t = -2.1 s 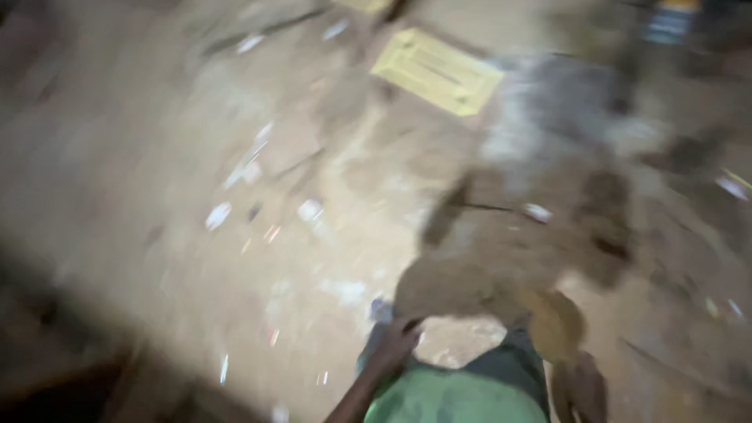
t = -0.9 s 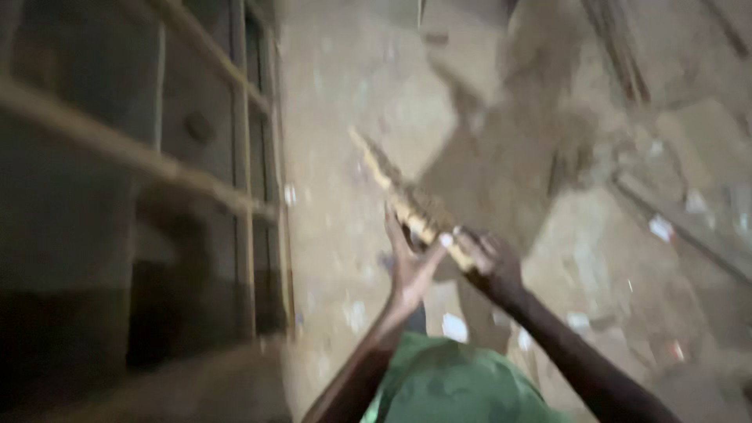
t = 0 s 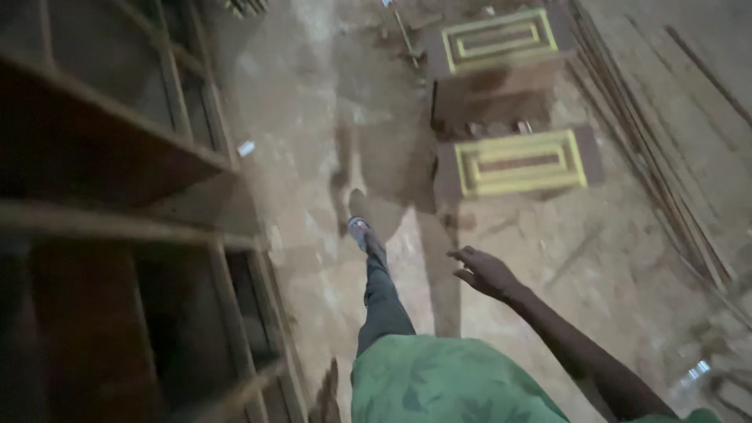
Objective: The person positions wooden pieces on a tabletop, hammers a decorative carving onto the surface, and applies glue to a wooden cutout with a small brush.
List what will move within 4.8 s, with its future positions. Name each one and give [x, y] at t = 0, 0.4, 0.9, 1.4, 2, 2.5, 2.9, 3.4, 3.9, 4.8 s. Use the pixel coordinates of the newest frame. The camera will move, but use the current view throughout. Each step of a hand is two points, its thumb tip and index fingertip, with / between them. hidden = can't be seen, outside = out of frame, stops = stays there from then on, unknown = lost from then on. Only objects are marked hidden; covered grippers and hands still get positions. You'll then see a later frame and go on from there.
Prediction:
carved wooden floral ornament: [328, 397] [272, 129] outside outside outside outside outside outside outside outside
left hand: [330, 377]/[318, 367] [271, 133]/[262, 130] outside outside outside outside outside outside outside outside
right hand: [459, 273]/[453, 255] [426, 155]/[430, 145] outside outside outside outside outside outside outside outside

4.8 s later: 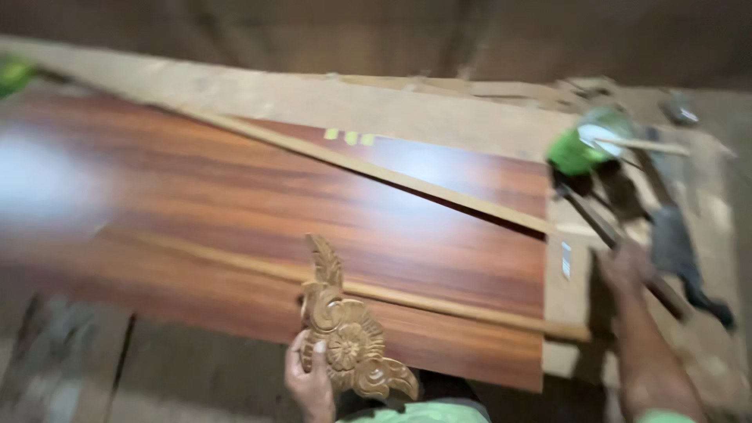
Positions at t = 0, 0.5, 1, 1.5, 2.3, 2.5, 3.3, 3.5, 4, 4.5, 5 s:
carved wooden floral ornament: [345, 344] [290, 358] [132, 346] [86, 215] [69, 182] stops
wooden-handled hammer: [611, 241] [517, 240] [288, 235] [284, 240] stops
bunch of small nails: hidden hidden hidden hidden hidden hidden hidden hidden [112, 161] [131, 157] [131, 157]
left hand: [321, 341]/[312, 330] [274, 354]/[263, 345] [130, 344]/[129, 333] [92, 218]/[86, 207] [18, 141]/[2, 119] outside outside outside [32, 136]/[16, 127] [23, 146]/outside [177, 200]/[183, 189]
right hand: [591, 243]/[617, 236] [506, 249]/[518, 247] [321, 247]/[331, 235] [120, 231]/[146, 203] [38, 127]/[36, 128] [35, 150]/[42, 154] [51, 165]/[51, 166] [45, 156]/[46, 159] [167, 173]/[170, 168] [261, 224]/[259, 213] [207, 222]/[209, 213]

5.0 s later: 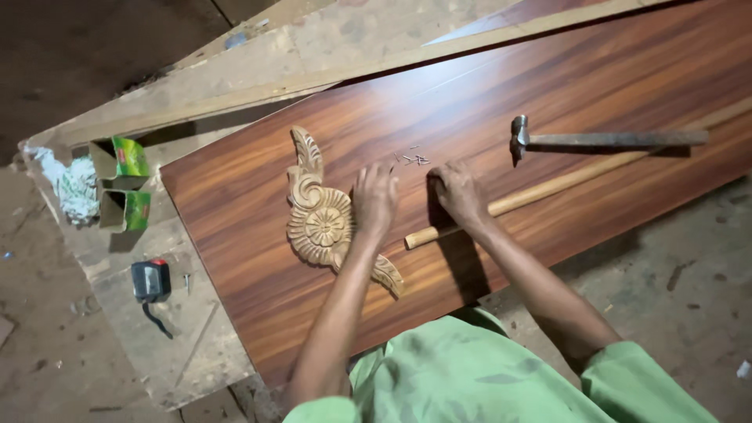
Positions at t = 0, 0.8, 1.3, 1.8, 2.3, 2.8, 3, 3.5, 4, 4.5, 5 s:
open green cardboard box: [120, 159] [120, 159] [138, 133] [174, 136] [210, 123] [178, 124] [197, 125] stops
bunch of small nails: [414, 159] [414, 159] [414, 159] [414, 159] [414, 159] [414, 159] [414, 159] [414, 159] [414, 159] [473, 130] [485, 143]
left hand: [394, 178]/[389, 164] [218, 201]/[213, 190] [140, 181]/[124, 171] [175, 167]/[143, 148] [207, 140]/[179, 111] [204, 134]/[169, 119] [213, 139]/[179, 123] [268, 147]/[229, 117] [446, 153]/[446, 138] [442, 146]/[441, 139] [417, 137]/[430, 151]
right hand: [436, 180]/[433, 170] [347, 131]/[340, 123] [160, 127]/[150, 125] [208, 130]/[213, 129] [231, 131]/[232, 124] [183, 100]/[186, 101] [273, 106]/[275, 111] [500, 165]/[496, 165] [461, 153]/[469, 124] [467, 142]/[471, 136] [480, 140]/[462, 132]

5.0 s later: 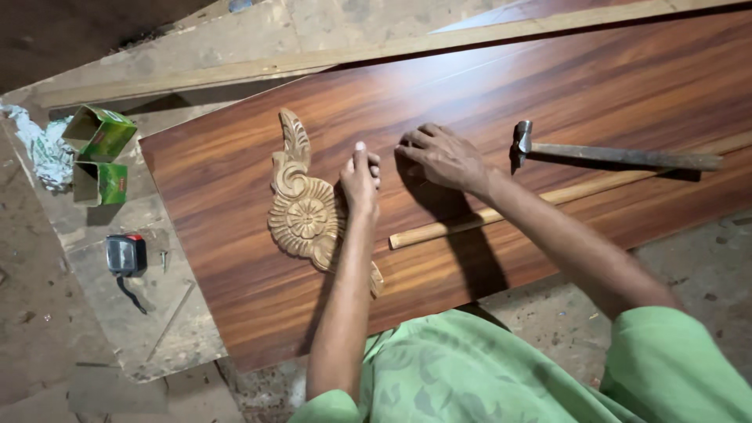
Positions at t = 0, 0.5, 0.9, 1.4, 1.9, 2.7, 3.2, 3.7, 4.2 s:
open green cardboard box: [100, 134] [100, 134] [100, 134] [100, 134] [100, 134] [129, 115] [133, 134] [130, 122] [130, 122]
bunch of small nails: [417, 165] [434, 180] stops
left hand: [360, 146]/[375, 162] [391, 147]/[409, 160] [387, 135]/[399, 157] [300, 166]/[315, 184] [115, 115]/[126, 114] [134, 119]/[137, 108] [118, 136]/[121, 134] [330, 372]/[342, 361] [364, 316]/[367, 296]
right hand: [424, 155]/[405, 145] [435, 153]/[438, 149] [455, 149]/[452, 145] [421, 173]/[417, 164] [375, 214]/[372, 201] [380, 248]/[375, 228] [416, 260]/[417, 245] [478, 230]/[473, 212] [383, 256]/[379, 229]

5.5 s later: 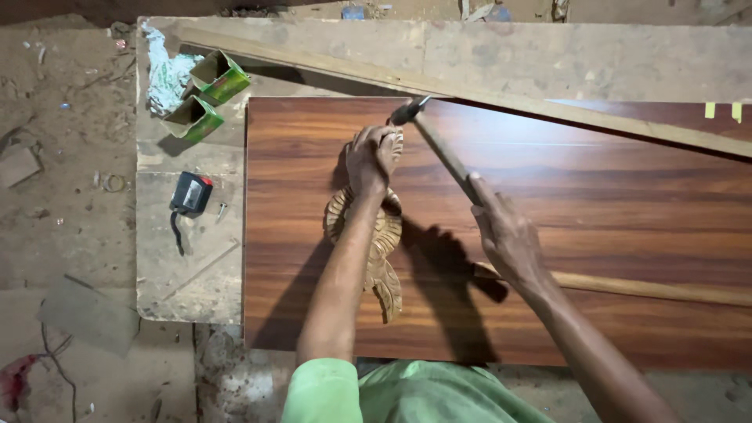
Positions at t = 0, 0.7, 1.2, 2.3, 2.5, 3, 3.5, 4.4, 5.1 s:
wooden-handled hammer: [455, 168] [454, 169] [446, 178] [580, 299] [581, 310] [567, 306] [568, 304] [511, 407] [448, 402]
left hand: [391, 137]/[392, 130] [403, 167]/[378, 142] [398, 159]/[373, 145] [449, 200]/[450, 196] [471, 228]/[465, 221] [422, 228]/[419, 226] [471, 213]/[470, 213] [399, 295]/[399, 289] [406, 291]/[406, 282]
right hand: [475, 208]/[476, 171] [472, 209]/[472, 175] [468, 212]/[465, 179] [568, 317]/[589, 288] [564, 317]/[586, 293] [554, 318]/[569, 290] [550, 316]/[569, 291] [495, 415]/[518, 389] [457, 397]/[462, 373]

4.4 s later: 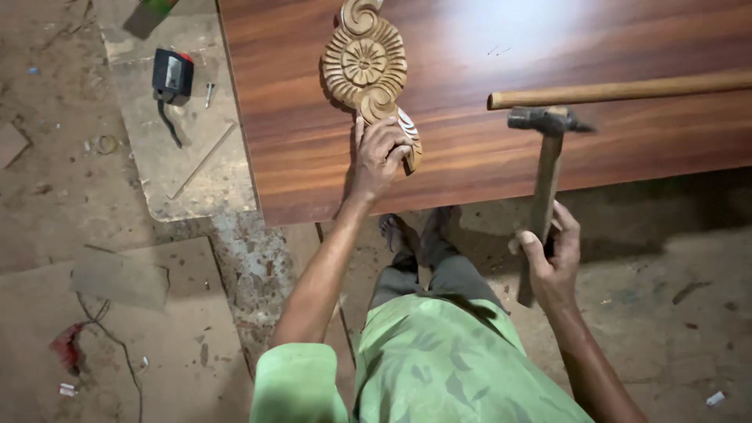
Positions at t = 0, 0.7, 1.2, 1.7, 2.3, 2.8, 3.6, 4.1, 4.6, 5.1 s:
wooden-handled hammer: [544, 194] [477, 197] [470, 195] [475, 191] [556, 164] [572, 149] [546, 156] [513, 155] [463, 108] [482, 89]
left hand: [409, 148]/[408, 143] [415, 147]/[414, 138] [425, 169]/[407, 119] [424, 168]/[403, 115] [465, 103]/[465, 88] [487, 72]/[481, 62] [374, 62]/[377, 50] [403, 70]/[403, 67] [404, 78]/[402, 65] [388, 70]/[395, 47]
right hand: [526, 231]/[548, 200] [484, 224]/[487, 188] [485, 231]/[484, 192] [487, 223]/[485, 189] [556, 188]/[571, 158] [572, 169]/[586, 143] [541, 180]/[559, 152] [511, 181]/[529, 152] [480, 138]/[476, 106] [483, 118]/[501, 82]

